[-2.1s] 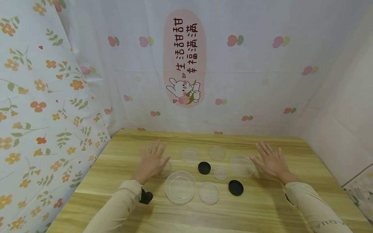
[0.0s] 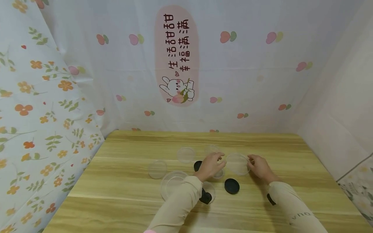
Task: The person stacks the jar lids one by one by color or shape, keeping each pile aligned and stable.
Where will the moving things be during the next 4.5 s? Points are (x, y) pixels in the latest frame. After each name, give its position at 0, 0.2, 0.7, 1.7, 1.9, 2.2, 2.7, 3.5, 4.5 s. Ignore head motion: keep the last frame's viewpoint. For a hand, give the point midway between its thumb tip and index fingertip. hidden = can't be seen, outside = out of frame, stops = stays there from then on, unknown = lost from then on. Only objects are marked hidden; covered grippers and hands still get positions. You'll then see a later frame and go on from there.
large clear plastic lid: (238, 164) (238, 164) (237, 164) (237, 165) (237, 164) (237, 164) (239, 164) (236, 156) (215, 152)
left hand: (228, 159) (230, 161) (231, 162) (229, 164) (226, 165) (226, 164) (230, 165) (227, 153) (207, 148)
right hand: (251, 161) (252, 161) (251, 163) (251, 163) (251, 163) (251, 163) (253, 162) (250, 152) (229, 148)

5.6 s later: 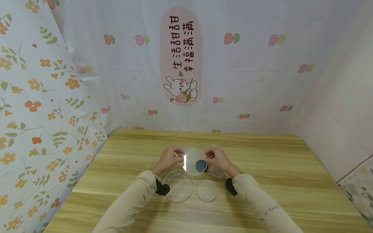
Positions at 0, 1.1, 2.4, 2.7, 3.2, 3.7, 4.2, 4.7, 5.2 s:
large clear plastic lid: (195, 162) (181, 181) (178, 185) stops
left hand: (184, 157) (174, 172) (173, 176) (172, 176) (172, 176) (173, 173) (177, 162) (179, 150) (184, 150)
right hand: (208, 158) (192, 170) (188, 174) (188, 174) (188, 175) (190, 171) (195, 159) (197, 149) (197, 149)

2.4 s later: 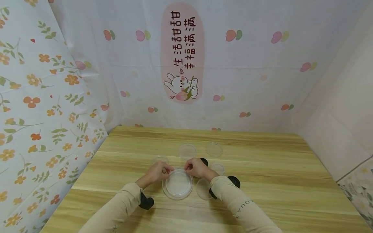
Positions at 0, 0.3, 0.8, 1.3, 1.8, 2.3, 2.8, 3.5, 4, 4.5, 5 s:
left hand: (173, 174) (172, 174) (172, 174) (173, 171) (177, 160) (179, 149) (184, 149) (183, 153) (182, 155) (181, 156) (182, 151)
right hand: (189, 172) (188, 173) (188, 173) (190, 169) (195, 158) (197, 147) (197, 148) (196, 150) (197, 152) (197, 152) (197, 148)

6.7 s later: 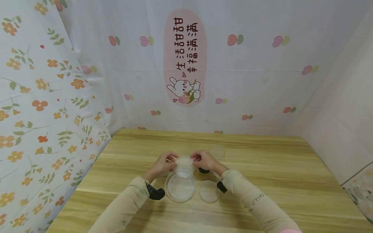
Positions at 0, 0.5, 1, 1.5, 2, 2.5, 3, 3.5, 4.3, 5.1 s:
medium clear plastic lid: (184, 166) (182, 174) (181, 180) (181, 183) stops
left hand: (179, 162) (177, 169) (177, 174) (177, 176) (176, 178) (176, 179) (177, 179) (173, 173) (161, 162) (154, 165)
right hand: (194, 162) (190, 167) (188, 172) (189, 175) (188, 177) (188, 177) (188, 177) (187, 174) (173, 158) (174, 162)

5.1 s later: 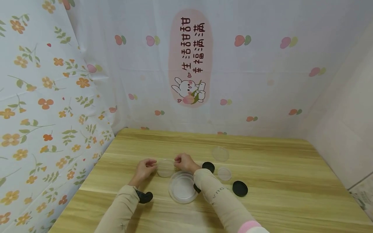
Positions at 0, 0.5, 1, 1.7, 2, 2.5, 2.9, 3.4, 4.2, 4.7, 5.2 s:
medium clear plastic lid: (166, 168) (167, 168) (173, 166) (178, 164) (179, 163) (180, 160) (181, 162) (183, 168) (185, 181) (185, 186) (184, 187)
left hand: (157, 166) (159, 167) (168, 164) (173, 162) (172, 162) (173, 156) (175, 158) (177, 164) (181, 172) (182, 175) (182, 177)
right hand: (177, 163) (176, 164) (183, 161) (188, 159) (186, 157) (188, 153) (190, 157) (192, 163) (191, 173) (189, 176) (190, 177)

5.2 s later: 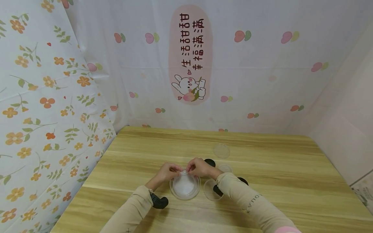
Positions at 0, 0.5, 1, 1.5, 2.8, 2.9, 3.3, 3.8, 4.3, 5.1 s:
left hand: (183, 174) (183, 175) (184, 174) (185, 171) (212, 152) (212, 151) (216, 151) (217, 150) (219, 151) (217, 154)
right hand: (190, 174) (191, 175) (191, 174) (200, 166) (233, 150) (234, 149) (234, 151) (232, 151) stops

